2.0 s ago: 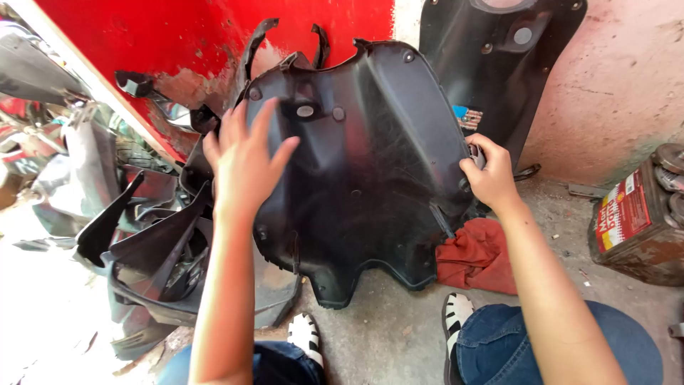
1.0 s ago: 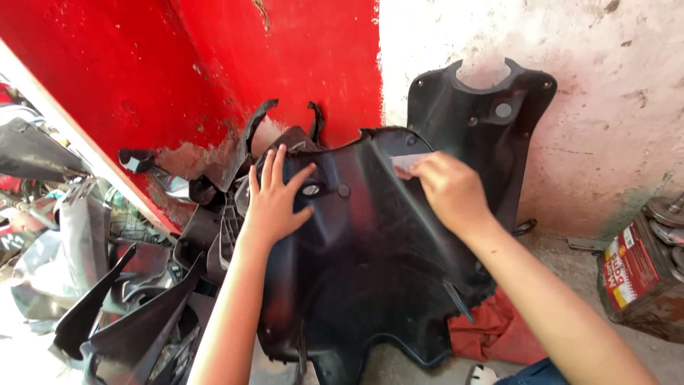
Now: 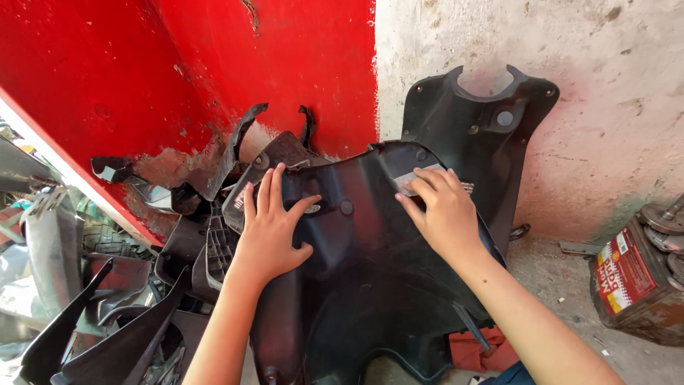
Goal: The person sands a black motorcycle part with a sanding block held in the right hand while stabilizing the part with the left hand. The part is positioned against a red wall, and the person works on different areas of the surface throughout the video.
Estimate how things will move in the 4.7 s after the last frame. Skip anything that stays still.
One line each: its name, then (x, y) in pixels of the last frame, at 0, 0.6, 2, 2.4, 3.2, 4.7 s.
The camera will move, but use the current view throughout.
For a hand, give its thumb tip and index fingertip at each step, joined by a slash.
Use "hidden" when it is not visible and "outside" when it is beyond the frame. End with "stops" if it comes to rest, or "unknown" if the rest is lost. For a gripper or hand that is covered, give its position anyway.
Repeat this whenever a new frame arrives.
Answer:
small grey sanding block: (417, 180) (410, 196) (413, 187) (402, 186) (397, 167) (408, 166)
right hand: (402, 197)/(411, 186) (406, 206)/(415, 190) (380, 210)/(410, 177) (391, 207)/(390, 184) (392, 185)/(392, 164) (410, 183)/(408, 178)

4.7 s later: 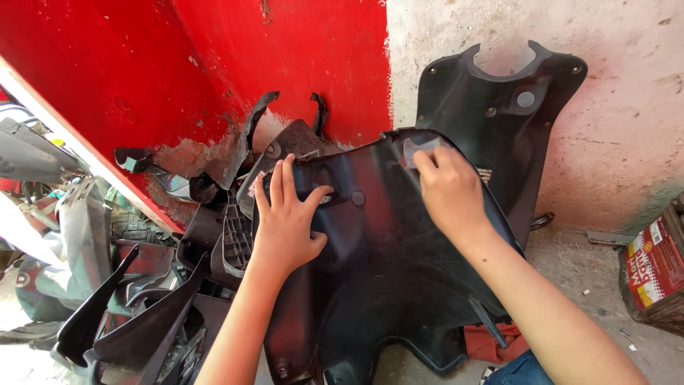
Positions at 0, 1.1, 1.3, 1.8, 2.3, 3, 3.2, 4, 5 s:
small grey sanding block: (421, 150) (411, 152) (403, 167) (408, 167) (407, 166) (415, 151) (397, 167) (428, 166) (438, 175)
right hand: (424, 168)/(421, 162) (420, 175)/(409, 147) (406, 192)/(395, 165) (395, 194)/(400, 177) (394, 192)/(397, 174) (403, 179)/(407, 164) (387, 198)/(388, 179) (418, 186)/(424, 168) (424, 198)/(432, 176)

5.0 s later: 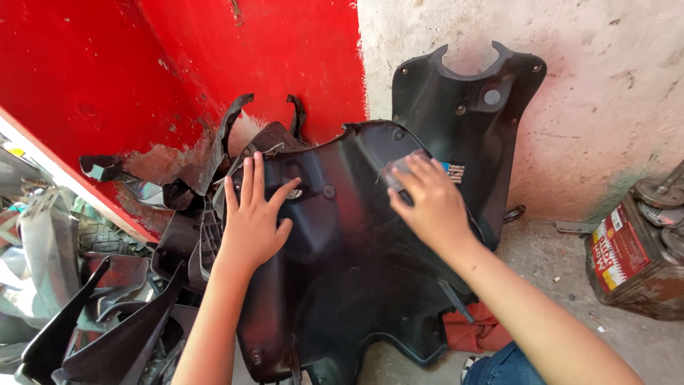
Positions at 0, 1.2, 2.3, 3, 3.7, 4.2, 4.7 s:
small grey sanding block: (404, 169) (405, 178) (404, 197) (417, 194) (428, 206) (431, 213) (433, 221)
right hand: (392, 191)/(398, 170) (395, 199)/(401, 178) (395, 222)/(398, 201) (406, 218)/(411, 194) (418, 232)/(421, 210) (420, 241)/(425, 214) (423, 254)/(427, 230)

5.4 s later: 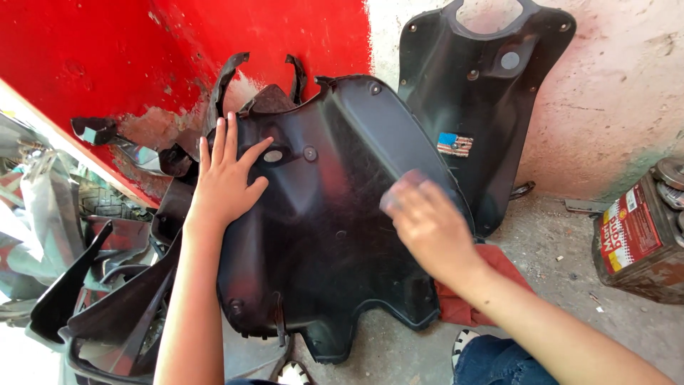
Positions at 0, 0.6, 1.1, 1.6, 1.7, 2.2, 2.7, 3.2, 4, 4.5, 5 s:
small grey sanding block: (402, 190) (415, 171) (396, 205) (422, 192) (409, 206) (390, 195) (405, 157) (386, 174) (425, 147) (436, 159) (394, 175)
left hand: (264, 180)/(269, 137) (265, 180)/(269, 137) (264, 180)/(268, 137) (263, 180)/(265, 136) (263, 180)/(266, 136) (263, 182)/(265, 139) (270, 212)/(269, 172) (282, 231)/(281, 187) (292, 226)/(280, 182) (265, 190)/(241, 138) (264, 194)/(241, 143)
right hand: (401, 220)/(393, 205) (405, 200)/(402, 181) (405, 234)/(395, 214) (415, 224)/(407, 203) (416, 237)/(401, 219) (393, 218)/(385, 205) (392, 186)/(390, 166) (386, 198)/(376, 181) (410, 169)/(413, 154) (417, 187)/(415, 166) (385, 203)/(386, 185)

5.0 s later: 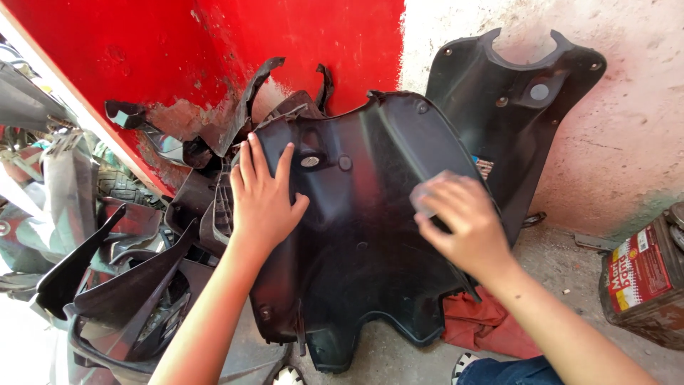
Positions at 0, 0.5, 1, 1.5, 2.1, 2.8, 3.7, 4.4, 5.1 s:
small grey sanding block: (433, 189) (410, 199) (420, 157) (403, 170) (415, 138) (405, 118) (397, 132) (414, 140) (412, 155)
left hand: (300, 194)/(286, 142) (300, 196)/(292, 150) (304, 202)/(299, 170) (307, 208)/(302, 176) (306, 210)/(302, 184) (309, 213)/(304, 185) (308, 212)/(300, 185) (307, 208)/(299, 181) (304, 204)/(296, 179)
right hand: (421, 215)/(424, 198) (410, 224)/(405, 208) (411, 180)/(406, 161) (399, 194)/(395, 171) (398, 163)/(398, 142) (387, 145)/(387, 125) (386, 158)/(380, 139) (397, 163)/(397, 141) (404, 185)/(398, 164)

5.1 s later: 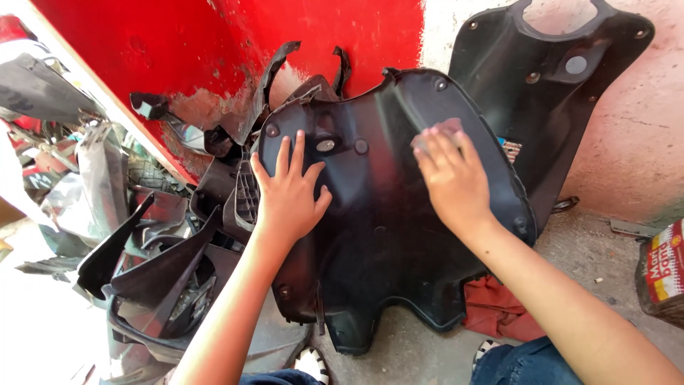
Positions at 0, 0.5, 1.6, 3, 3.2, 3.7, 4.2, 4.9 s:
small grey sanding block: (437, 136) (417, 186) (447, 199) (478, 205) (483, 214) (509, 202) (514, 214) (469, 234)
right hand: (429, 168)/(422, 146) (425, 220)/(413, 196) (455, 227)/(444, 206) (485, 235)/(472, 218) (488, 245)/(475, 228) (509, 236)/(497, 221) (514, 239)/(508, 233) (479, 257)/(469, 235)

